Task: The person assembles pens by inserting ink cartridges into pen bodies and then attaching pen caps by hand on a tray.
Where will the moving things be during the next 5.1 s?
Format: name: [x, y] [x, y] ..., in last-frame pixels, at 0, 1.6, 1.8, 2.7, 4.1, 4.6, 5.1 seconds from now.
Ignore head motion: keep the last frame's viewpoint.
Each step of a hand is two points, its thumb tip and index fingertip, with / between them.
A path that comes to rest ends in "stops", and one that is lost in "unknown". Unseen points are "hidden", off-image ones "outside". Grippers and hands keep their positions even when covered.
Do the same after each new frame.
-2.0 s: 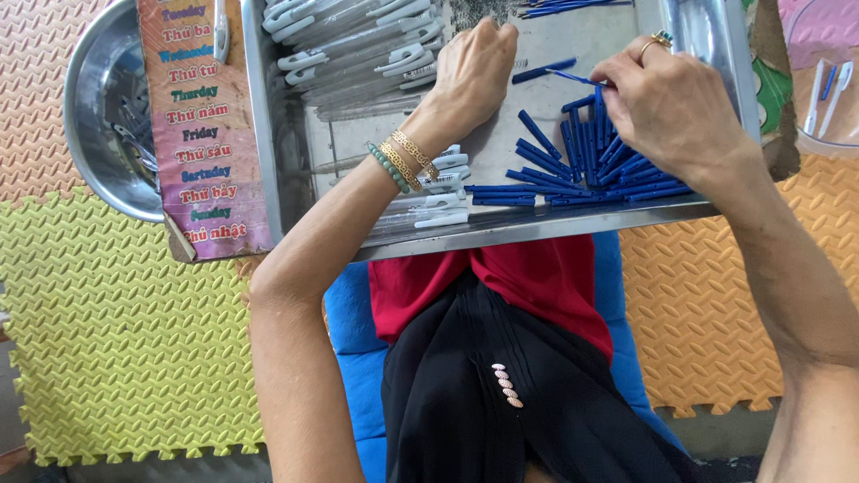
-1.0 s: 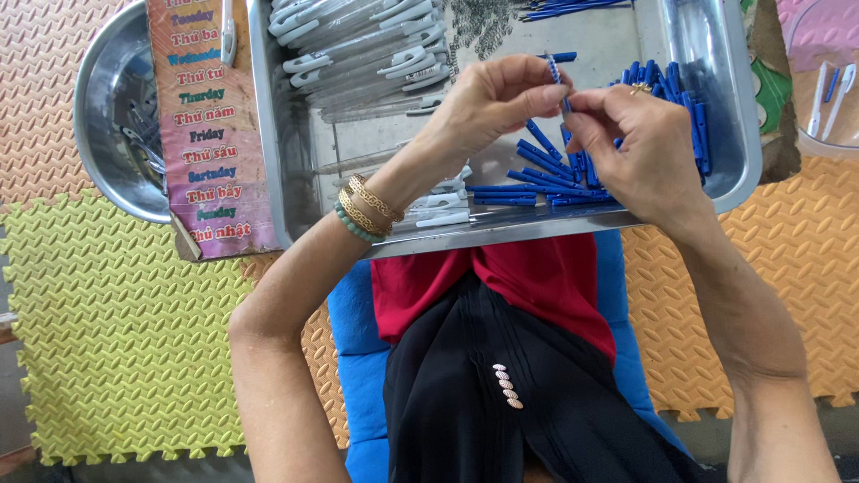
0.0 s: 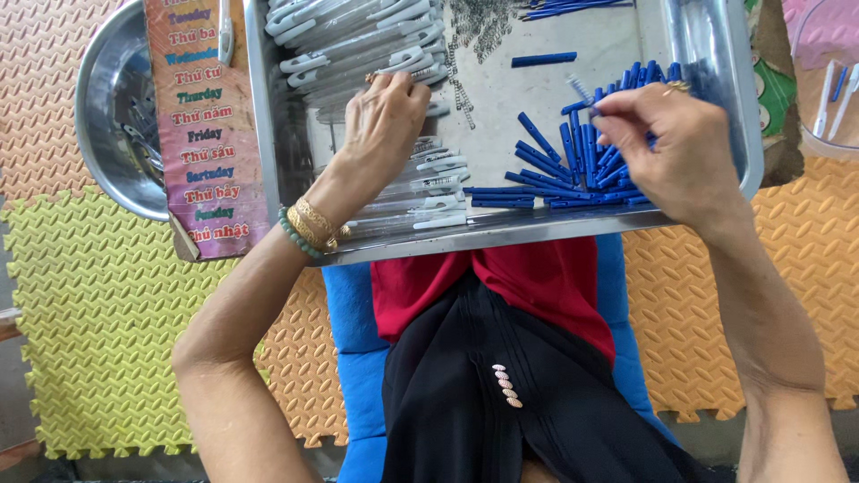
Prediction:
clear pen barrel with white clip: [403, 76] [470, 95] [468, 89] [495, 113] [503, 126] [504, 130] [507, 122]
blue pen plunger tube: [544, 59] [544, 59] [532, 59] [563, 73] [569, 90] [559, 102] [534, 114]
left hand: [407, 114]/[413, 103] [469, 121]/[477, 79] [468, 117]/[476, 56] [499, 129]/[525, 85] [510, 148]/[526, 114] stops
right hand: [599, 121]/[599, 109] [549, 56]/[550, 35] [551, 76]/[540, 43] [575, 46]/[590, 20] [585, 62]/[599, 60] [568, 88]/[585, 84] [566, 120]/[554, 87]

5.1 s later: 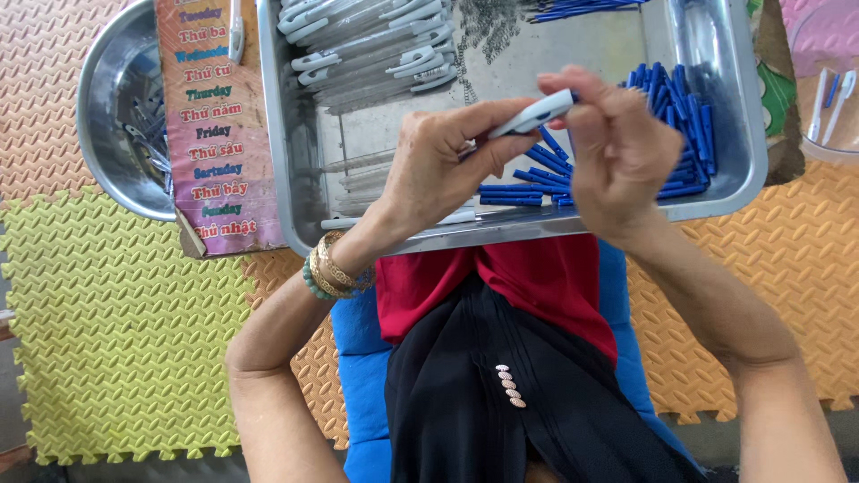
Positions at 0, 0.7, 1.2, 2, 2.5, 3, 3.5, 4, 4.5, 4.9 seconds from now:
clear pen barrel with white clip: [523, 118] [97, 81] hidden hidden hidden hidden hidden hidden hidden hidden
blue pen plunger tube: [573, 97] [91, 49] hidden hidden hidden hidden hidden hidden hidden hidden
thin blue ink refill: hidden hidden [561, 36] [573, 79] [544, 100] [519, 117] [507, 135] [501, 142] [500, 118] [500, 94]
small metal spring: hidden hidden hidden hidden [508, 91] [508, 113] [496, 134] [492, 141] hidden hidden
clear pen barrel with white clip: hidden [407, 144] [407, 144] [407, 144] [407, 144] [407, 144] [433, 145] [443, 136] [483, 132] [468, 109]
left hand: [529, 144]/[540, 109] [105, 92]/[119, 89] [205, 86]/[217, 45] [475, 57]/[489, 50] [489, 90]/[508, 82] [468, 128]/[465, 111] [438, 156]/[433, 141] [454, 145]/[450, 130] [479, 139]/[489, 127] [466, 127]/[479, 108]
right hand: [582, 115]/[570, 85] [607, 61]/[608, 41] [620, 26]/[602, 27] [592, 100]/[591, 75] [579, 106]/[570, 90] [567, 129]/[529, 109] [565, 147]/[521, 126] [549, 158]/[515, 129] [511, 130]/[493, 118] [535, 121]/[547, 77]

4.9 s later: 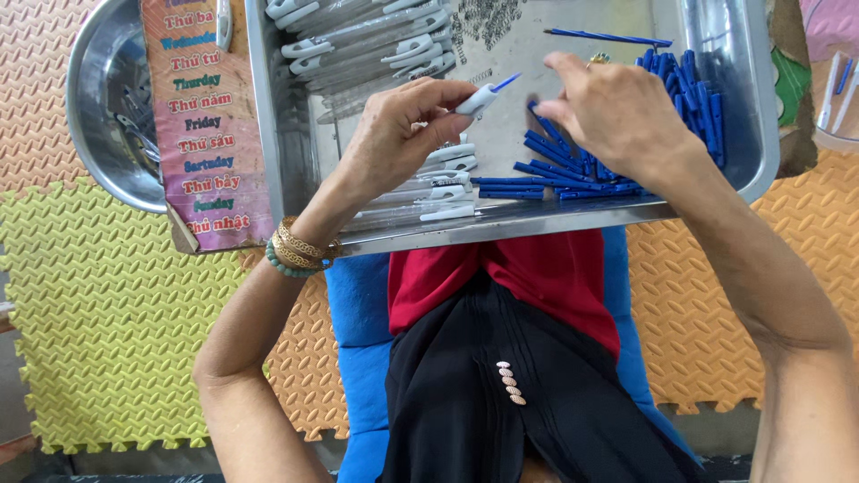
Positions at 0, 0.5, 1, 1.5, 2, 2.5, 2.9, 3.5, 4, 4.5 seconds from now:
clear pen barrel with white clip: [471, 103] [484, 114] [499, 122] [505, 123] [498, 127] [505, 119] [503, 93] [113, 85] hidden hidden
blue pen plunger tube: hidden [582, 68] [590, 66] [586, 69] [575, 83] [581, 80] [543, 71] hidden hidden hidden
thin blue ink refill: [608, 36] [608, 36] [608, 36] [608, 36] [608, 36] [608, 36] [608, 36] [597, 36] [577, 44] [546, 79]
left hand: [468, 119]/[481, 98] [480, 131]/[496, 110] [494, 141]/[516, 99] [496, 153]/[524, 108] [493, 154]/[516, 113] [503, 147]/[522, 108] [495, 128]/[513, 79] [129, 101]/[141, 115] [435, 113]/[428, 71] [497, 72]/[497, 68]
right hand: [540, 110]/[552, 63] [570, 81]/[572, 64] [592, 54]/[603, 32] [599, 56]/[591, 37] [578, 72]/[571, 55] [567, 75]/[610, 59] [554, 98]/[541, 52] [600, 50]/[602, 25] [612, 40]/[606, 33] [600, 76]/[583, 70]

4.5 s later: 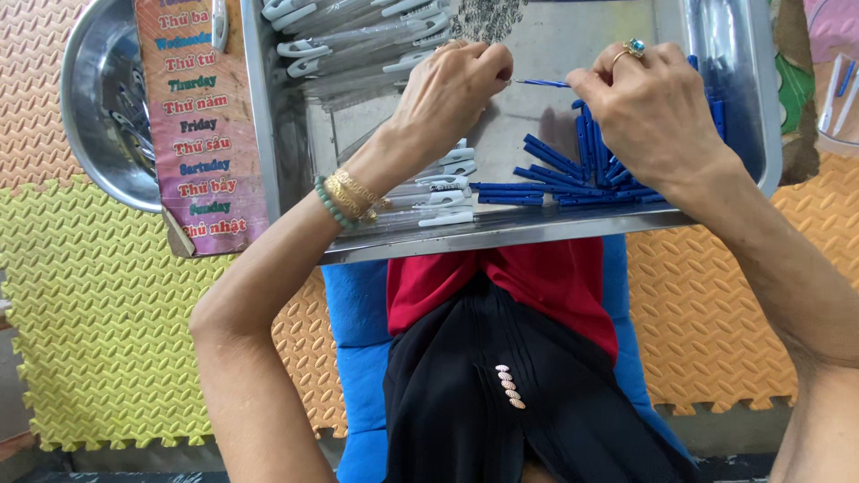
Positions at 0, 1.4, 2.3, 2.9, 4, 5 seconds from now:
thin blue ink refill: [546, 83] [523, 103] [527, 103] [511, 54] hidden hidden
small metal spring: [507, 81] [513, 100] [518, 102] hidden hidden hidden
clear pen barrel with white clip: hidden hidden [466, 113] [473, 89] [518, 129] [516, 141]
blue pen plunger tube: hidden hidden hidden hidden [612, 84] [591, 82]
left hand: [497, 76]/[496, 72] [514, 90]/[505, 54] [445, 121]/[452, 106] [447, 110]/[455, 88] [505, 145]/[536, 112] [503, 156]/[539, 118]
right hand: [602, 80]/[584, 74] [543, 115]/[541, 96] [588, 89]/[567, 95] [574, 98]/[587, 68] [602, 70]/[632, 47] [610, 55]/[587, 40]

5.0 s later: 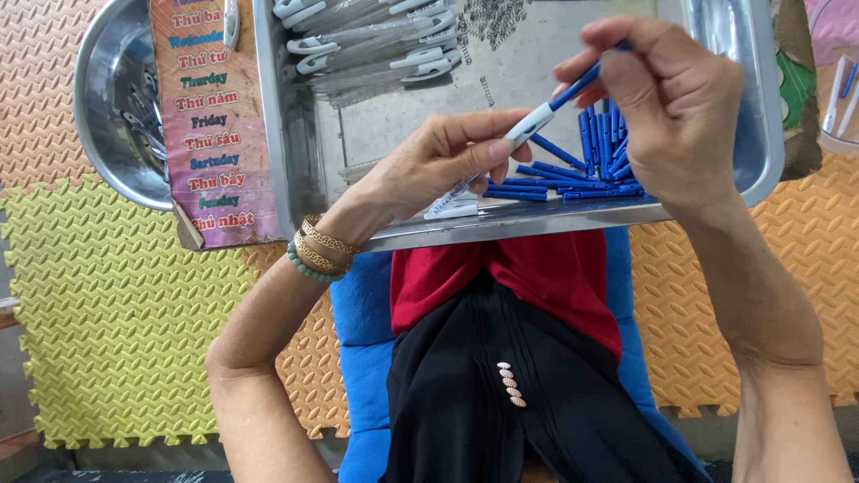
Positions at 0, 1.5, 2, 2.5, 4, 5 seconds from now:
clear pen barrel with white clip: [517, 136] [113, 37] hidden hidden hidden hidden
thin blue ink refill: hidden hidden hidden [609, 10] [527, 97] [519, 140]
small metal spring: hidden hidden hidden hidden [508, 77] [499, 138]
left hand: [503, 150]/[538, 113] [133, 55]/[137, 45] [212, 77]/[230, 47] [483, 85]/[486, 79] [491, 86]/[495, 34] [460, 150]/[465, 132]
right hand: [605, 50]/[584, 37] [560, 135]/[558, 112] [600, 41]/[618, 27] [624, 35]/[623, 22] [552, 126]/[550, 114] [557, 145]/[555, 135]

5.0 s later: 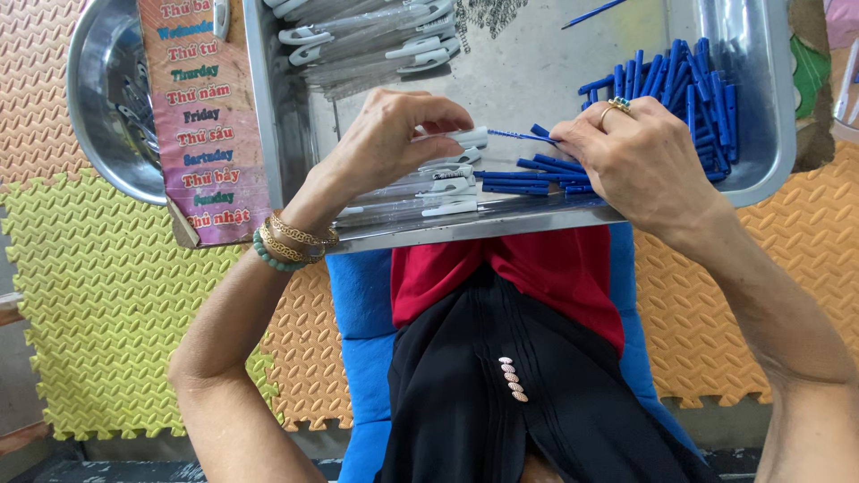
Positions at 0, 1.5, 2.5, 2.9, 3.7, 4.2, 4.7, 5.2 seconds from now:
clear pen barrel with white clip: [456, 138] [517, 128] [517, 124] [514, 127] [528, 109] [532, 117] stops
blue pen plunger tube: hidden [612, 72] [596, 95] [584, 107] [582, 91] stops
left hand: [463, 146]/[468, 128] [512, 140]/[540, 110] [521, 137]/[545, 101] [521, 143]/[541, 109] [536, 129]/[550, 89] [540, 133]/[545, 104] stops
right hand: [564, 140]/[562, 130] [607, 73]/[637, 35] [602, 83]/[598, 78] [580, 99]/[580, 94] [594, 87]/[581, 75] [588, 92]/[592, 109] [600, 93]/[602, 83] [589, 78]/[592, 101]

